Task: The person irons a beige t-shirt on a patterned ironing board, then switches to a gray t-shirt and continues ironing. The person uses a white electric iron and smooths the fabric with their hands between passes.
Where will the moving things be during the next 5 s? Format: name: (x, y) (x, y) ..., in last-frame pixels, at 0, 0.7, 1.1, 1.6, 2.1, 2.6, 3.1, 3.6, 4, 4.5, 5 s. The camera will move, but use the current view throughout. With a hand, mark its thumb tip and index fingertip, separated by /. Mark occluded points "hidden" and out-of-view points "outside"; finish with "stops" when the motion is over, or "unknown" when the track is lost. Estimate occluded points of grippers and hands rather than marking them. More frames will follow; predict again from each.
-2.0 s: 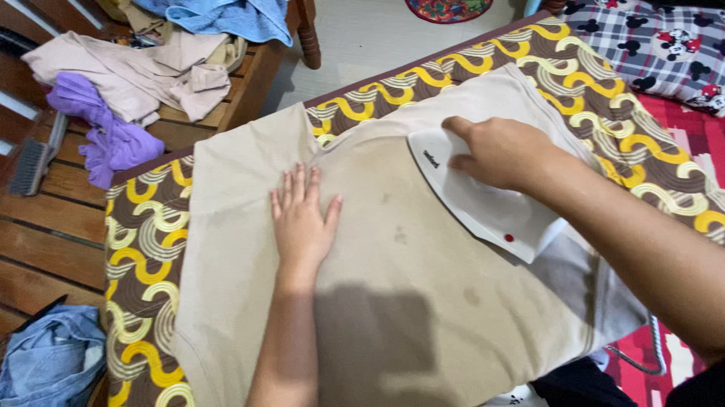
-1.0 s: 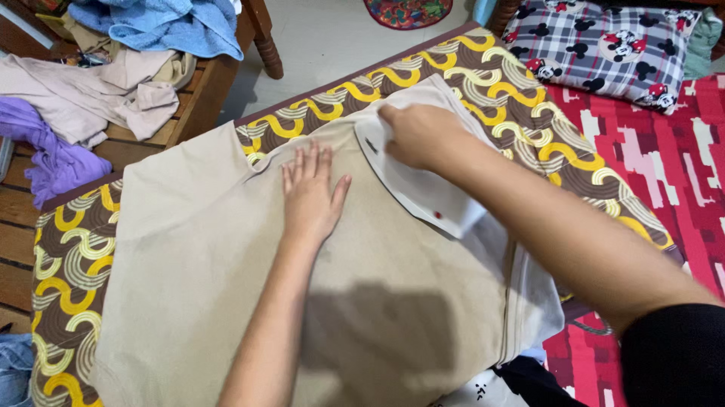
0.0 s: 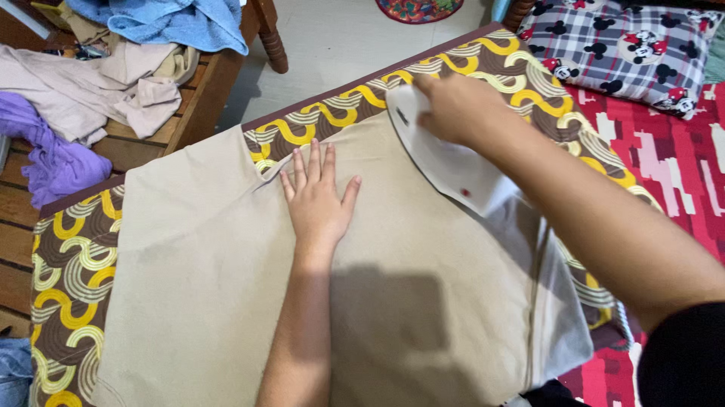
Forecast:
white electric iron: (451, 153) (488, 145) (510, 140) (552, 169) (523, 108) (580, 55) (578, 66) (593, 73) (581, 68) stops
beige t-shirt: (349, 258) (349, 258) (349, 258) (349, 258) (349, 258) (349, 258) (349, 258) (349, 258) (349, 258) (343, 282) (354, 303)
left hand: (359, 178)/(328, 145) (358, 179)/(330, 144) (360, 179)/(330, 144) (358, 179)/(328, 146) (360, 184)/(331, 148) (357, 189)/(329, 153) (353, 188)/(331, 155) (261, 256)/(252, 228) (147, 301)/(84, 300) (129, 332)/(103, 327) outside
right hand: (424, 120)/(423, 86) (461, 111)/(463, 68) (483, 105)/(487, 62) (522, 138)/(526, 96) (503, 74)/(513, 26) (589, 88)/(662, 35) (562, 118)/(618, 72) (550, 145)/(682, 105) (417, 185)/(430, 138) (465, 201)/(472, 170) (500, 235)/(500, 212)

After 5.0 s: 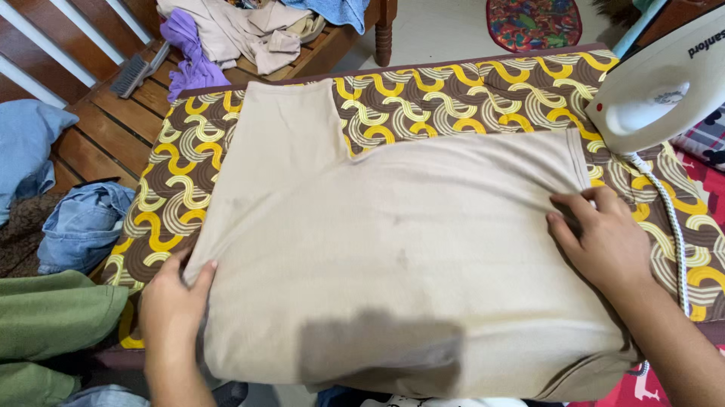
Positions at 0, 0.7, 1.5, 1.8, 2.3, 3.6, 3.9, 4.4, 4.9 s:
white electric iron: (666, 81) (666, 81) (537, 148) (454, 180) (452, 176) (474, 157) (484, 157) (486, 155) (519, 151)
left hand: (213, 262)/(184, 250) (366, 201)/(361, 167) (350, 165)/(341, 156) (338, 160)/(335, 142) (336, 152)/(330, 138) (352, 164)/(331, 131) (350, 163)/(330, 128) (353, 172)/(373, 157) (366, 177)/(368, 152)
right hand: (551, 219)/(556, 201) (676, 126)/(705, 118) (536, 137)/(551, 93) (411, 169)/(418, 134) (415, 167)/(420, 132) (437, 160)/(466, 125) (448, 160)/(480, 129) (449, 159)/(480, 124) (479, 143)/(517, 114)

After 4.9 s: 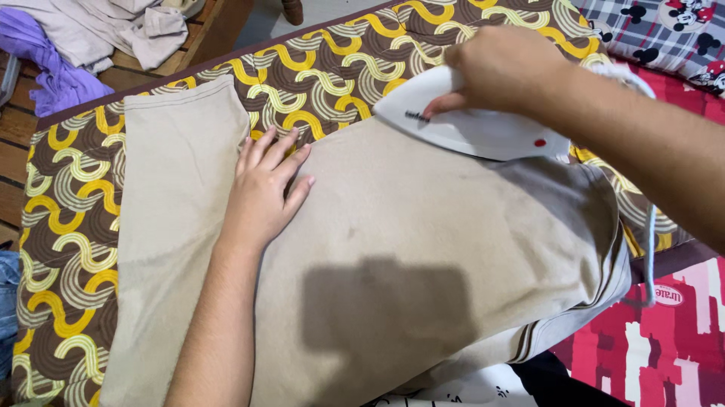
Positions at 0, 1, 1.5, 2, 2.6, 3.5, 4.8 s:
white electric iron: (476, 116) (548, 103) (563, 93) (402, 197) (251, 222) (179, 241) (178, 285)
beige t-shirt: (351, 246) (351, 246) (351, 246) (349, 271) (336, 272) (296, 283) (296, 283)
left hand: (310, 179)/(306, 148) (320, 189)/(310, 143) (320, 188)/(309, 143) (169, 199)/(131, 171) (140, 188)/(122, 188) (38, 212)/(46, 212) (35, 216)/(40, 215)
right hand: (430, 116)/(467, 73) (520, 108)/(557, 60) (524, 71)/(589, 51) (361, 207)/(384, 146) (196, 229)/(223, 188) (118, 248)/(150, 213) (114, 291)/(144, 252)

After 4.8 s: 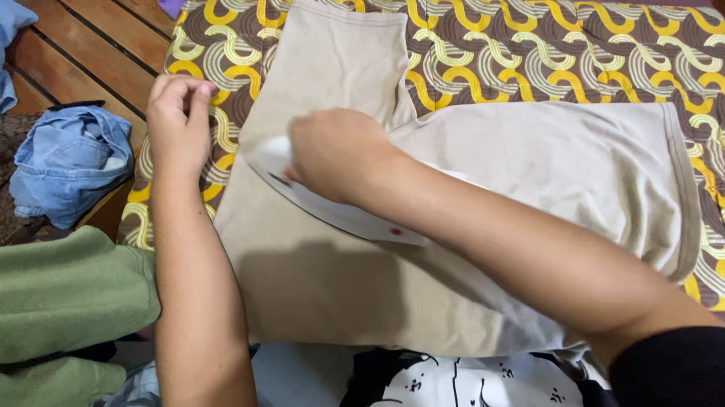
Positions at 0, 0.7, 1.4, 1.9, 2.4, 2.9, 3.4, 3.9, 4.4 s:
white electric iron: (340, 194) (385, 177) (472, 209) outside outside outside outside outside outside
beige t-shirt: (425, 254) (430, 243) (430, 248) (461, 240) (434, 212) (420, 209) (446, 208) (469, 215) (475, 216)
left hand: (205, 87)/(207, 87) (271, 113)/(258, 85) (259, 103)/(247, 99) (374, 116)/(376, 96) (635, 177)/(661, 137) (644, 135)/(642, 133) (692, 145)/(720, 128) (672, 316)/outside outside
right hand: (287, 179)/(317, 152) (340, 153)/(373, 129) (422, 189)/(461, 160) outside outside outside outside outside outside

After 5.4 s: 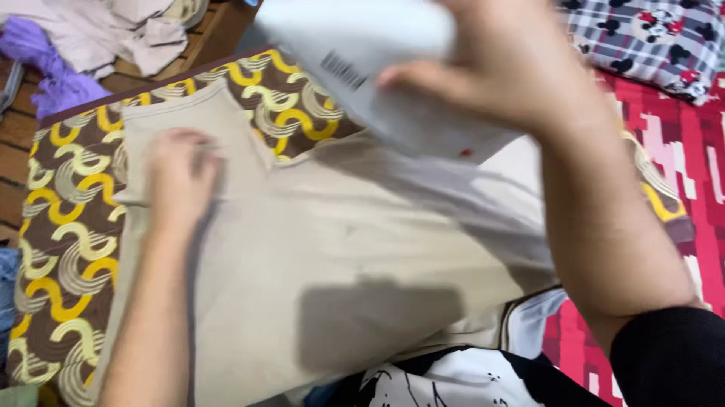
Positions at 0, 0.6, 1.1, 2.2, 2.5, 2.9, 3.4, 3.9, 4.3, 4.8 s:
white electric iron: (391, 79) (258, 135) (275, 150) (240, 134) (240, 145) (211, 153) (223, 176) (180, 152) (235, 188) (194, 196)
left hand: (216, 157)/(211, 146) (177, 168)/(150, 143) (172, 166)/(140, 141) (177, 169)/(149, 143) (177, 171)/(145, 148) (163, 172)/(141, 149) (150, 178)/(125, 156) (140, 178)/(122, 157) (137, 178)/(120, 160) (121, 234)/(104, 221)
right hand: (397, 79)/(414, 1) (215, 118)/(225, 91) (238, 145)/(263, 115) (199, 124)/(225, 97) (200, 139)/(224, 107) (165, 144)/(191, 113) (179, 174)/(207, 141) (134, 142)/(154, 112) (193, 195)/(212, 155) (162, 212)/(163, 172)

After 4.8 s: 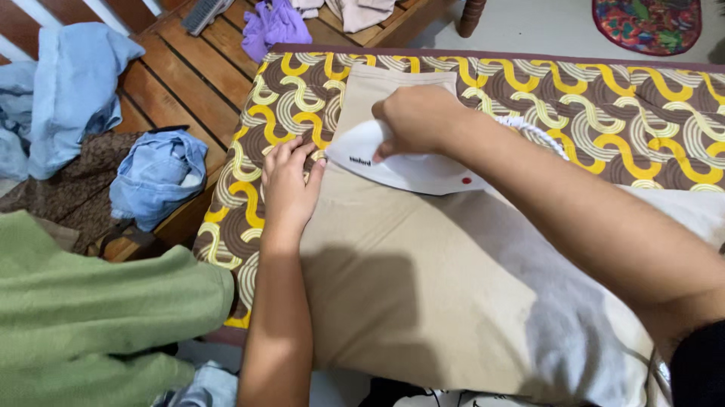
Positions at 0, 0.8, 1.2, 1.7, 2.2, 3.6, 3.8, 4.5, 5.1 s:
white electric iron: (410, 158) (402, 188) (380, 187) (389, 133) (435, 163) (592, 67) outside outside outside
beige t-shirt: (476, 260) (476, 260) (476, 260) (476, 260) (476, 260) (478, 251) (483, 256) (518, 250) (554, 264)
left hand: (324, 165)/(311, 148) (285, 151)/(279, 137) (281, 151)/(276, 137) (341, 161)/(319, 128) (342, 163)/(328, 135) (358, 191)/(331, 150) (348, 185)/(333, 162) (334, 51)/(315, 51) (428, 93)/(417, 75)
right hand: (381, 162)/(391, 127) (382, 202)/(385, 166) (350, 196)/(356, 162) (362, 118)/(377, 95) (404, 152)/(425, 122) (594, 63)/(633, 13) outside outside outside

